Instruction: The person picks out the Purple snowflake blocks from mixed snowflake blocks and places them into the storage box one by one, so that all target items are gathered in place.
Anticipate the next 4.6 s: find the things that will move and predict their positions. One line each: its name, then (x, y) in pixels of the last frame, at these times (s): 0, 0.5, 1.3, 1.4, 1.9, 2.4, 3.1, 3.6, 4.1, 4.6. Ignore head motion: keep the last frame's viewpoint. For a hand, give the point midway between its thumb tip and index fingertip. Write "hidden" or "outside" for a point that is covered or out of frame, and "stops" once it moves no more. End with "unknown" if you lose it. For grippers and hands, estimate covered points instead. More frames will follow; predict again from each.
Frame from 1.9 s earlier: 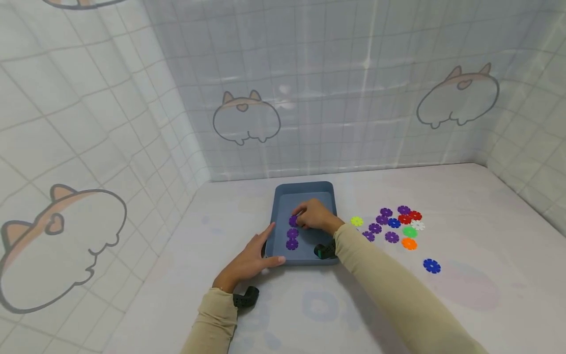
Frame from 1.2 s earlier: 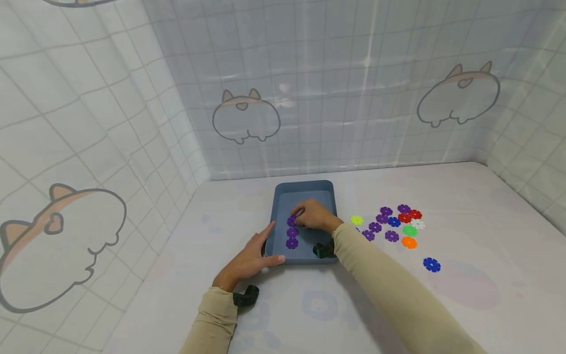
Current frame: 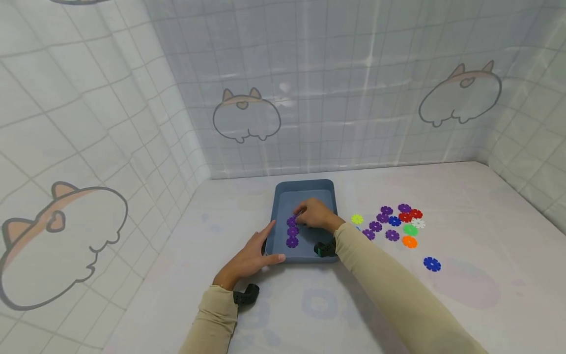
right hand: (287, 219) (297, 206) (355, 220) (358, 223) (364, 238) (362, 246) (363, 246) (366, 243) (364, 242) (364, 237)

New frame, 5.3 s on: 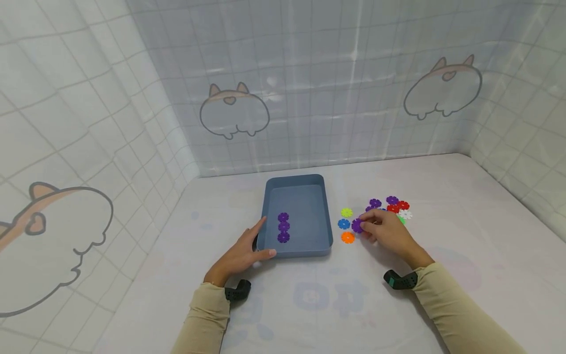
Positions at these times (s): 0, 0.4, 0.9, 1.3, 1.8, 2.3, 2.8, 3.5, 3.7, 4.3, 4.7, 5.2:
purple snowflake block: (357, 226) (357, 224) (350, 218) (340, 212) (334, 209) (326, 203) (313, 200) (300, 200) (297, 200) (291, 201) (287, 203) (286, 205)
right hand: (354, 224) (354, 221) (345, 216) (335, 211) (328, 208) (320, 202) (307, 199) (293, 199) (290, 199) (284, 200) (281, 204) (279, 206)

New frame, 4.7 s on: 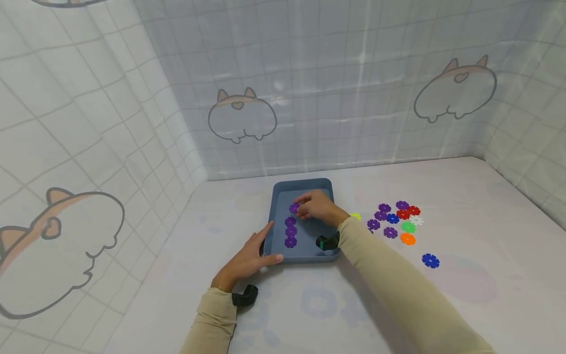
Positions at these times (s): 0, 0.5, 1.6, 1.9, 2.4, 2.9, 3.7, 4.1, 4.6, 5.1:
right hand: (288, 208) (286, 210) (285, 210) (285, 210) (286, 210) (286, 209) (307, 201) (329, 203) (343, 208) (369, 213)

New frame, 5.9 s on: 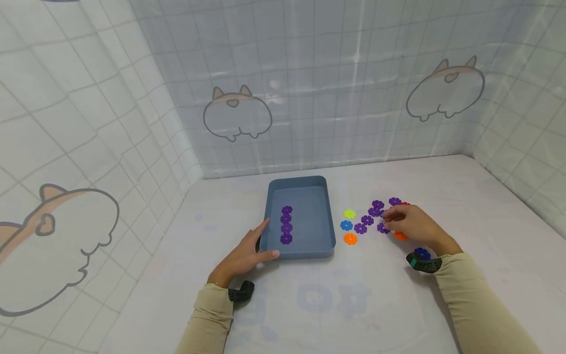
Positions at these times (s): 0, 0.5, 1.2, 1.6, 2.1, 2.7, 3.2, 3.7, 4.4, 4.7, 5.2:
purple snowflake block: (383, 227) (382, 228) (381, 224) (381, 218) (377, 212) (355, 205) (329, 199) (314, 194) (298, 194) (296, 194) (293, 200)
right hand: (377, 223) (374, 229) (375, 225) (376, 219) (372, 211) (349, 203) (323, 198) (307, 193) (292, 194) (289, 194) (286, 199)

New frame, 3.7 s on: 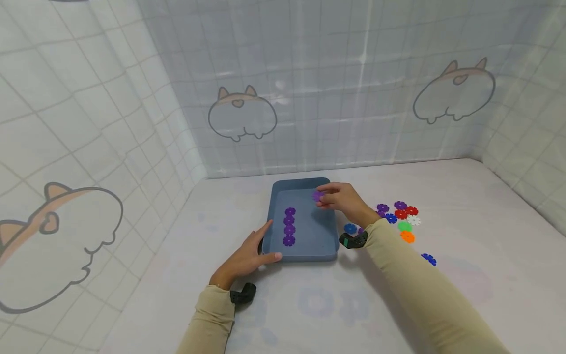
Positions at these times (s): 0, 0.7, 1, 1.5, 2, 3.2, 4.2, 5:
purple snowflake block: (318, 196) (303, 196) (300, 196) (297, 201) (293, 202) stops
right hand: (312, 194) (296, 195) (293, 196) (290, 201) (286, 200) (285, 201) (303, 191) (346, 202)

